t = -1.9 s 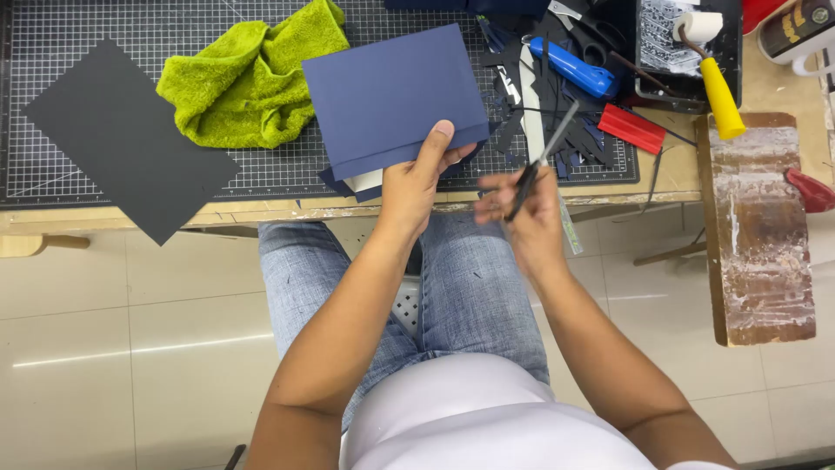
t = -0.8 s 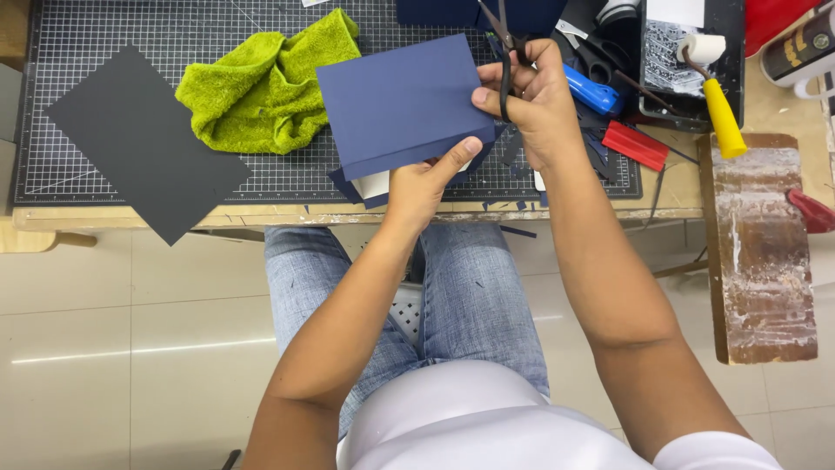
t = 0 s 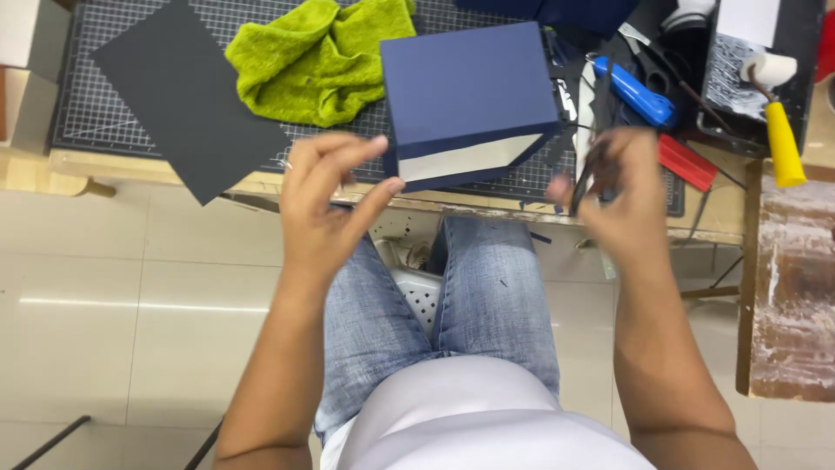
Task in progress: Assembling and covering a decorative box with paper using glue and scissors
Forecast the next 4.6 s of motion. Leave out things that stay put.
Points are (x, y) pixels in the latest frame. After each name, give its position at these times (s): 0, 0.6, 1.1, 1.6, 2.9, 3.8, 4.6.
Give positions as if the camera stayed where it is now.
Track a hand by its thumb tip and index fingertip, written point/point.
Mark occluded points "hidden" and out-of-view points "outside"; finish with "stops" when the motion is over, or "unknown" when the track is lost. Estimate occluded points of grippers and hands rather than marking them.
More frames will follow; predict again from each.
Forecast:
navy paper-covered box with cream interior: (470, 102) (469, 105) (466, 105) (466, 103) (475, 101) (460, 106) (433, 149)
black-handled scissors: (590, 159) (459, 228) (456, 226) (457, 224) (499, 156) (635, 153) (621, 160)
left hand: (402, 179)/(383, 139) (428, 175)/(428, 139) (427, 170)/(428, 138) (428, 170)/(429, 139) (418, 173)/(433, 174) (389, 71)/(383, 28) (490, 164)/(498, 109)
right hand: (547, 183)/(606, 155) (445, 259)/(452, 261) (444, 254)/(451, 265) (447, 252)/(456, 263) (461, 192)/(504, 193) (623, 185)/(647, 180) (489, 180)/(515, 136)

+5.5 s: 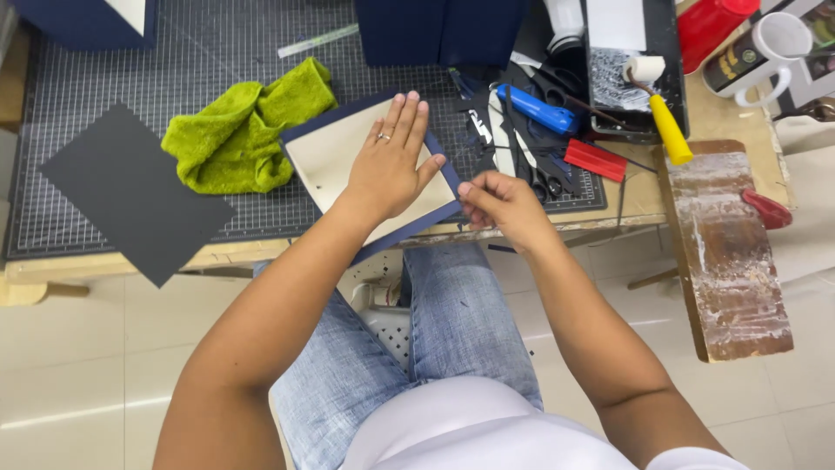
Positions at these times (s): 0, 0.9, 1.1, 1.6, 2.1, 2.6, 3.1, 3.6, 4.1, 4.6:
navy paper-covered box with cream interior: (370, 176) (386, 185) stops
yellow-handled glue roller: (658, 106) (654, 92) (659, 89) (640, 39) (662, 49) (652, 89) (655, 76) (642, 57) (628, 41) (643, 36)
left hand: (444, 157)/(423, 107) (401, 109)/(402, 69) (404, 103)/(410, 66) (404, 100)/(413, 67) stops
right hand: (461, 188)/(462, 195) (648, 124)/(667, 100) (664, 109)/(675, 90) (644, 54)/(649, 34) (665, 62)/(676, 47) (663, 105)/(662, 91) (668, 85)/(663, 74) (646, 64)/(653, 50) (628, 57)/(642, 38) (645, 52)/(658, 34)

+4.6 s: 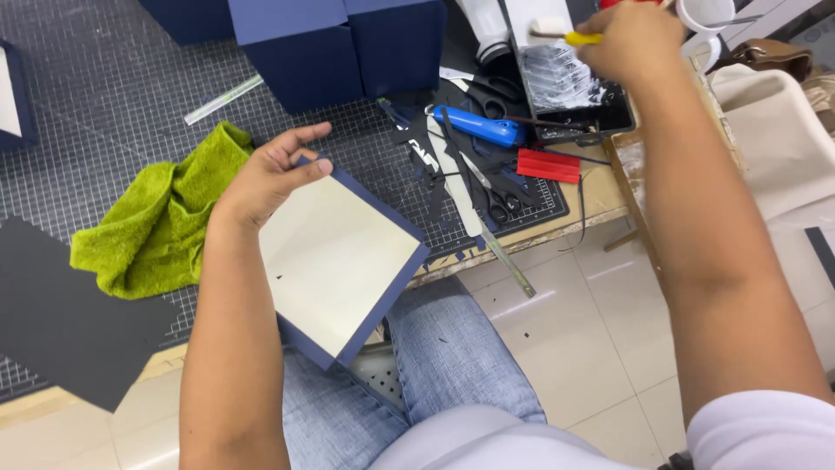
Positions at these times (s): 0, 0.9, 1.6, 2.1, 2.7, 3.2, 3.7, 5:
navy paper-covered box with cream interior: (337, 258) (340, 257) (345, 253) (340, 256) (339, 252) (337, 254) (335, 254) (261, 272)
yellow-handled glue roller: (571, 38) (431, 244) (365, 185) (455, 250) (461, 247) (479, 249) (467, 238) (593, 108)
left hand: (327, 166)/(329, 127) (305, 146)/(313, 123) (278, 129)/(298, 119) (274, 129)/(293, 118) (275, 127)/(289, 116) (274, 129)/(293, 119) (273, 127)/(292, 114) (301, 280)/(256, 219)
right hand: (577, 54)/(586, 31) (468, 268)/(445, 240) (392, 207)/(379, 175) (491, 276)/(471, 238) (492, 275)/(478, 235) (512, 279)/(496, 240) (500, 269)/(485, 230) (475, 197)/(468, 193)

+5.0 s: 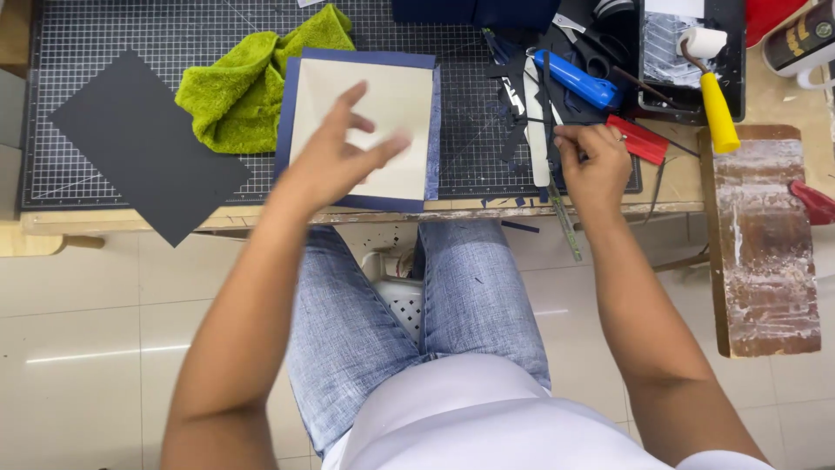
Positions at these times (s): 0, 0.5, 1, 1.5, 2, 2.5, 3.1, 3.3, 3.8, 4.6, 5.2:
navy paper-covered box with cream interior: (360, 129) (360, 128) (359, 129) (358, 129) (364, 136) (365, 139) (364, 144) (370, 140) (371, 138) (380, 148) (375, 124)
red plastic squeegee: (638, 140) (638, 140) (638, 140) (631, 136) (621, 140) (454, 134) (442, 161) (438, 177) (417, 201) (549, 117) (548, 140)
left hand: (402, 138)/(364, 84) (448, 145)/(418, 82) (434, 150)/(422, 101) (434, 137)/(414, 103) (437, 165)/(428, 120) (438, 166)/(432, 122) (426, 98)/(430, 120) (440, 168)/(433, 124) (442, 166)/(438, 119) (415, 214)/(446, 166) (399, 191)/(409, 169)
right hand: (562, 140)/(558, 133) (590, 151)/(590, 138) (561, 143)/(574, 139) (633, 146)/(648, 132) (615, 150)/(638, 135) (472, 147)/(467, 114) (455, 174)/(451, 139) (449, 192)/(446, 157) (433, 216)/(425, 185) (551, 130)/(561, 94) (445, 117)/(460, 84)

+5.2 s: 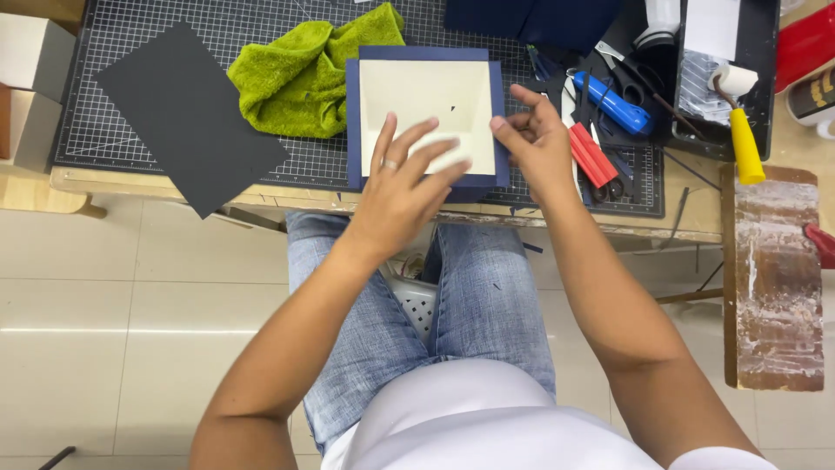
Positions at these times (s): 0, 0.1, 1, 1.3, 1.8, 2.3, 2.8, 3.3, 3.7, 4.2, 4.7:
left hand: (449, 185)/(468, 163) (461, 190)/(459, 190) (472, 179)/(451, 192) (470, 178)/(451, 191) (471, 183)/(450, 193) (473, 189)/(448, 196) (457, 186)/(438, 194) (435, 185)/(415, 193) (417, 181)/(390, 201) (401, 186)/(387, 184) (389, 191)/(377, 179)
right hand: (496, 121)/(514, 92) (495, 119)/(508, 94) (485, 184)/(472, 185) (478, 180)/(478, 177) (472, 200)/(479, 154) (480, 181)/(481, 183) (457, 186)/(459, 180) (436, 190)/(435, 170) (442, 181)/(432, 186) (423, 184)/(412, 183) (402, 181)/(391, 183)

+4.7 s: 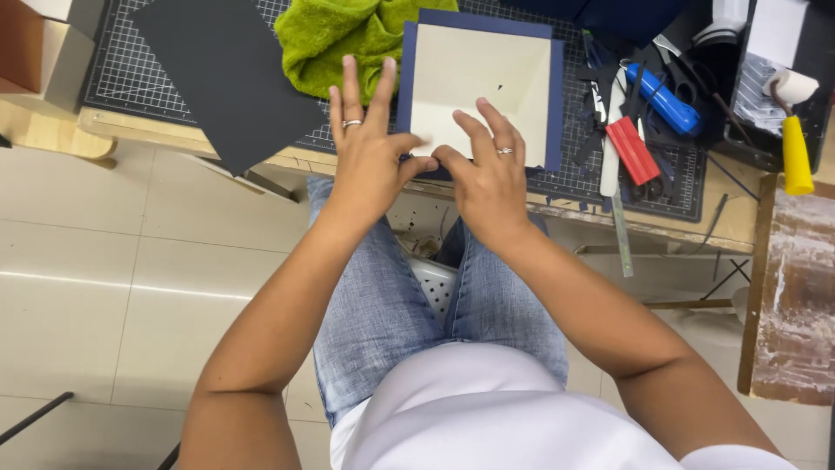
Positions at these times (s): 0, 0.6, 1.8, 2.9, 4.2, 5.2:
navy paper-covered box with cream interior: (480, 95) (488, 92) (485, 88) (484, 96) (464, 105) (467, 110)
white bone folder: (613, 134) (613, 134) (613, 134) (618, 129) (600, 116) (603, 115)
left hand: (438, 163)/(428, 149) (441, 160)/(426, 134) (440, 157)/(417, 150) (465, 55)/(483, 4) (436, 66)/(428, 30) (432, 68)/(432, 32)
right hand: (455, 154)/(442, 155) (535, 167)/(551, 155) (529, 162)/(541, 160) (604, 162)/(620, 181) (600, 153)/(601, 137) (608, 146)/(606, 124)

